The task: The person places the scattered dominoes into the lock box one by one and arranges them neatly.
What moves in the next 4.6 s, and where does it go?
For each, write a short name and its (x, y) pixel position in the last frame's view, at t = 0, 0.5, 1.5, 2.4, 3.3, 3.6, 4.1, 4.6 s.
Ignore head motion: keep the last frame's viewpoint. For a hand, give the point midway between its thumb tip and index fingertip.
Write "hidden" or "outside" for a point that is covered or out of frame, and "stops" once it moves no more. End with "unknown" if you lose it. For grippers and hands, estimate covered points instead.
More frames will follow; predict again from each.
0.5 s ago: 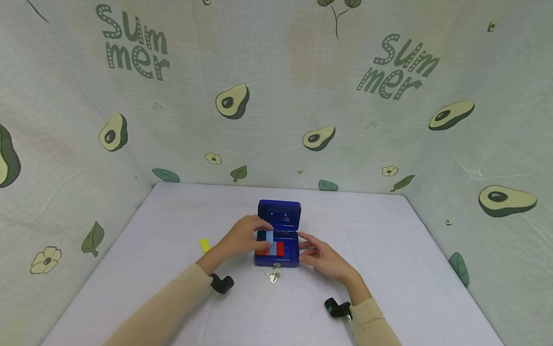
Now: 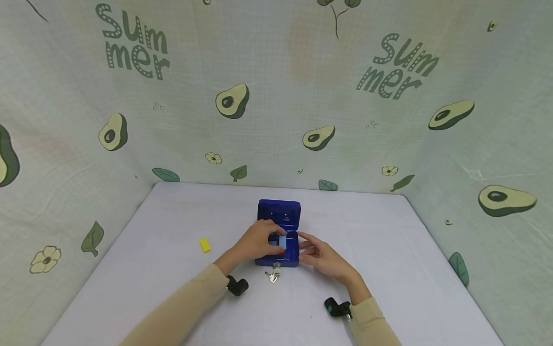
left hand: (286, 246) (290, 250) (289, 251) (282, 248) (223, 237) (208, 243) stops

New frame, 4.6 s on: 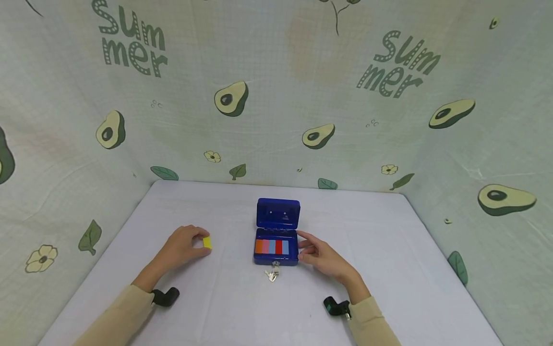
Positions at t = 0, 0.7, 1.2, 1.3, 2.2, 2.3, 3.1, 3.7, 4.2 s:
yellow domino: (207, 242) (242, 233) (270, 238) (274, 239) (290, 244) stops
left hand: (207, 246) (244, 238) (273, 243) (277, 243) (293, 249) stops

